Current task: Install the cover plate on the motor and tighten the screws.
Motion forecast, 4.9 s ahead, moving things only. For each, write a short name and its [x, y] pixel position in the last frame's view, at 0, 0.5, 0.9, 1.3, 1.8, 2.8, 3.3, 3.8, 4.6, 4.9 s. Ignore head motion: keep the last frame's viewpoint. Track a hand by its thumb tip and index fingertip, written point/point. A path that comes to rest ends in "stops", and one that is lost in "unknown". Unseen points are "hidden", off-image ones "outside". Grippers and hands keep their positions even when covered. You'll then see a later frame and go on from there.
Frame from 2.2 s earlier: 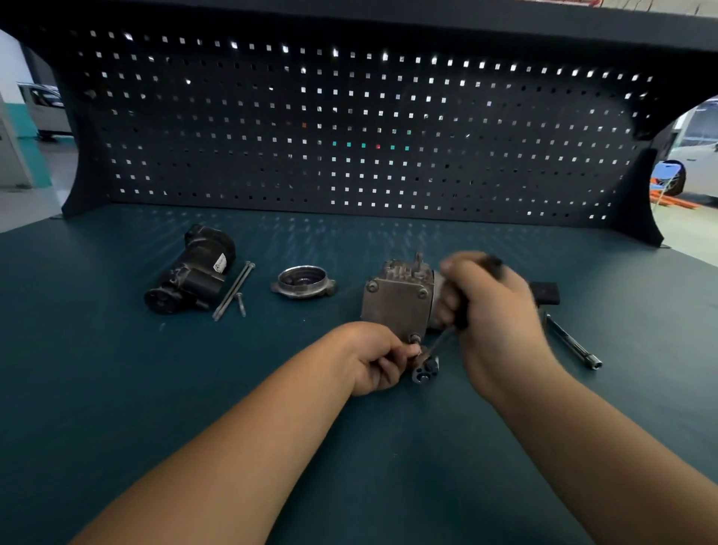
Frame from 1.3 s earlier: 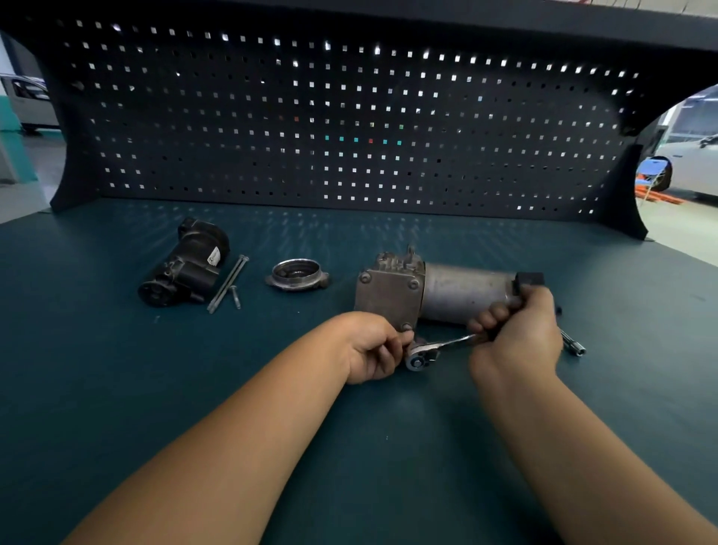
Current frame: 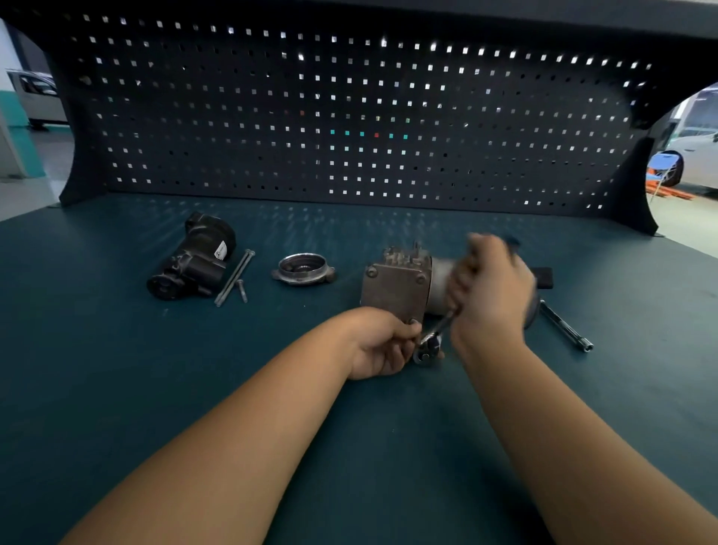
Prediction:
ratchet wrench with black handle: [452, 316] [359, 262] [487, 325] [445, 299] [441, 295] [441, 283] [480, 317] [365, 291] [477, 319] [378, 318]
left hand: [416, 332]/[415, 331] [398, 341]/[407, 335] [416, 333]/[414, 334] [416, 334]/[416, 336] [414, 333]/[420, 331] [408, 338]/[411, 332] [409, 339]/[413, 335] [396, 342]/[420, 336] [411, 338]/[415, 336] [392, 336]/[412, 337]
right hand: [463, 240]/[476, 262] [333, 262]/[367, 271] [504, 287]/[504, 316] [419, 267]/[432, 271] [425, 255]/[450, 248] [423, 276]/[426, 197] [507, 310]/[502, 293] [354, 287]/[306, 237] [492, 311]/[503, 288] [324, 282]/[331, 259]

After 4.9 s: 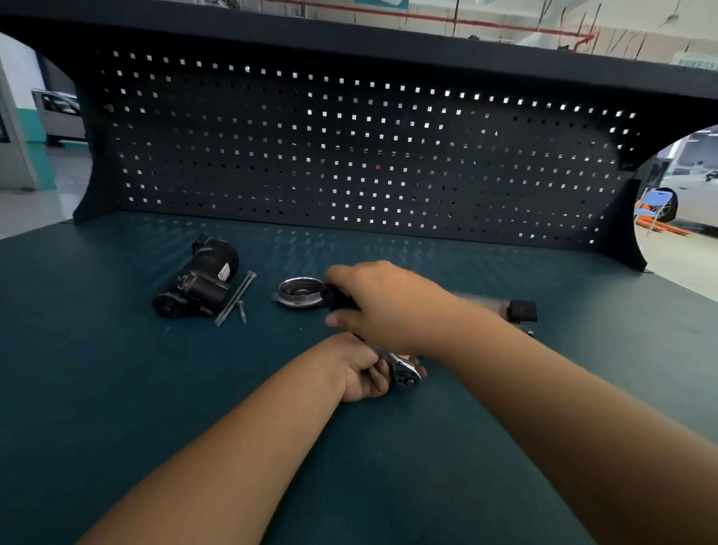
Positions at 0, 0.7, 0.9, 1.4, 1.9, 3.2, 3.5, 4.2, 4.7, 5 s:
ratchet wrench with black handle: [370, 343] [471, 393] [456, 343] [424, 317] [471, 387] [472, 388] [407, 330] [474, 390] [436, 338] [387, 338]
left hand: [384, 360]/[401, 362] [398, 365]/[408, 366] [401, 363]/[403, 360] [395, 361]/[402, 358] [399, 363]/[409, 366] [403, 360]/[412, 369] [395, 364]/[408, 365] [400, 362]/[408, 364] [404, 358]/[404, 361] [389, 365]/[410, 365]
right hand: [320, 307]/[327, 285] [490, 391]/[513, 400] [461, 323]/[482, 314] [405, 286]/[435, 276] [479, 390]/[512, 388] [498, 399]/[498, 384] [383, 296]/[385, 265] [499, 403]/[520, 401] [425, 311]/[451, 308] [339, 292]/[356, 277]

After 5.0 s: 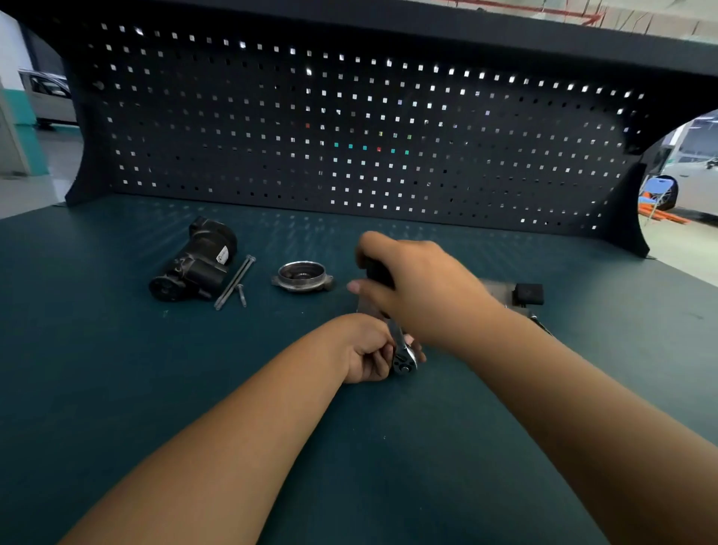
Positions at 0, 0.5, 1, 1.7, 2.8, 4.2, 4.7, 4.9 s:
ratchet wrench with black handle: [392, 320] [476, 381] [406, 309] [476, 378] [475, 382] [389, 321] [476, 374] [475, 371]
right hand: [342, 273]/[360, 257] [492, 378]/[511, 399] [358, 271]/[396, 259] [491, 394]/[502, 395] [484, 386]/[525, 395] [344, 290]/[350, 248] [486, 376]/[507, 383] [481, 370]/[508, 378]

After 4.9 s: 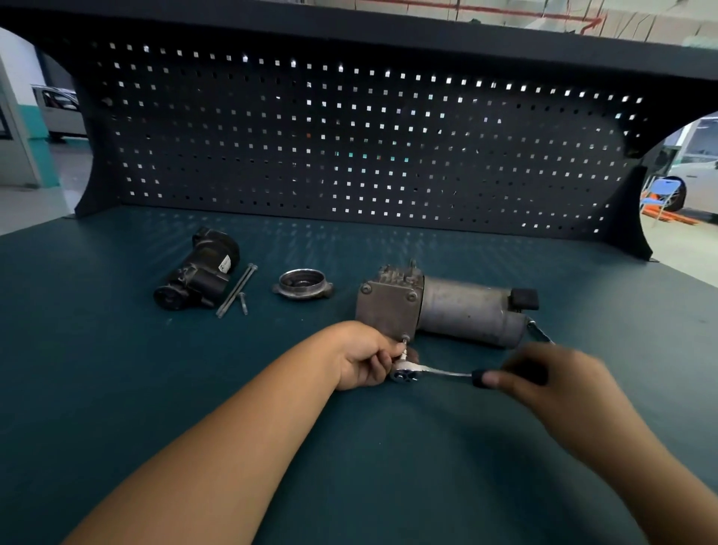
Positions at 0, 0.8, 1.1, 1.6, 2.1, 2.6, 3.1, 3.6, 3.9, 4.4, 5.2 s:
ratchet wrench with black handle: [470, 376] [475, 373] [446, 330] [452, 328] [440, 326] [455, 333] [439, 330] [459, 331] [472, 356] [387, 317] [477, 344]
left hand: [401, 351]/[412, 358] [395, 355]/[407, 355] [399, 353]/[403, 350] [399, 349]/[401, 347] [396, 353]/[402, 350] [395, 354]/[403, 348] [395, 355]/[403, 351] [401, 348]/[403, 345] [400, 352]/[409, 352] [387, 356]/[399, 347] [403, 357]/[413, 354]
right hand: [476, 376]/[502, 383] [494, 366]/[506, 376] [442, 303]/[467, 290] [461, 289]/[488, 296] [438, 293]/[460, 291] [471, 305]/[485, 312] [438, 295]/[452, 297] [474, 301]/[492, 309] [491, 339]/[510, 348] [333, 274]/[357, 261] [516, 309]/[503, 316]

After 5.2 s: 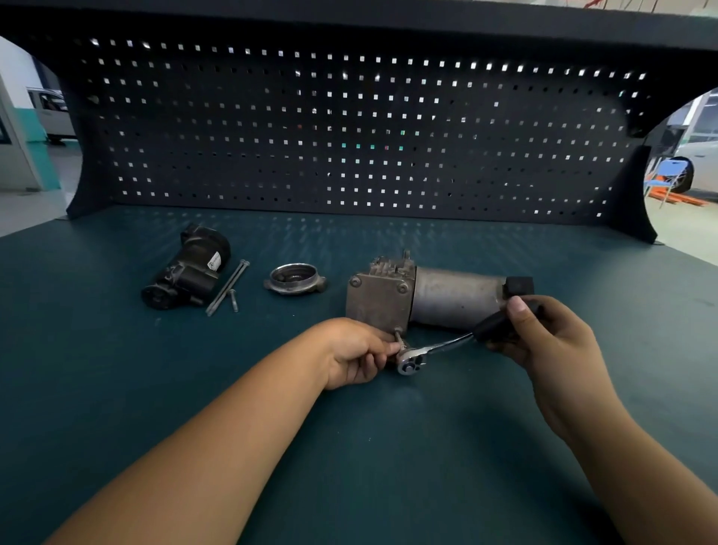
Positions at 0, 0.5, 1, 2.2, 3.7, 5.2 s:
ratchet wrench with black handle: [471, 336] [473, 357] [463, 370] [382, 314] [394, 302] [470, 358]
right hand: [510, 298]/[497, 306] [505, 334]/[502, 341] [462, 365]/[489, 385] [335, 273]/[337, 235] [372, 254]/[359, 227] [506, 356]/[524, 351]

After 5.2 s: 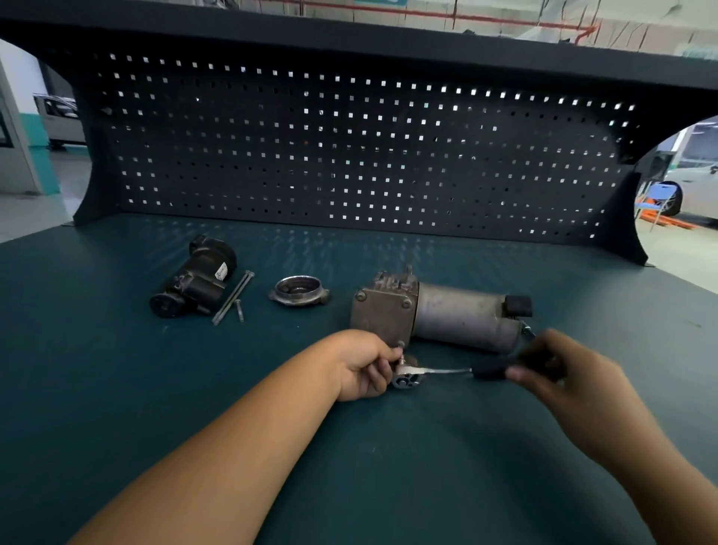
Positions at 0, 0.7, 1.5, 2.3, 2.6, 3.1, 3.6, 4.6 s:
ratchet wrench with black handle: [470, 372] [439, 332] [373, 317] [381, 306] [371, 305] [367, 304] [368, 300] [361, 308]
left hand: [397, 357]/[405, 362] [400, 356]/[401, 358] [390, 355]/[405, 354] [385, 354]/[402, 355] [384, 349]/[402, 356] [381, 357]/[402, 355] [382, 357]/[403, 354] [396, 349]/[401, 361]
right hand: [505, 371]/[522, 366] [439, 293]/[445, 287] [338, 267]/[328, 253] [356, 250]/[358, 244] [343, 250]/[345, 244] [340, 250]/[338, 242] [340, 247]/[339, 240] [331, 259]/[318, 246]

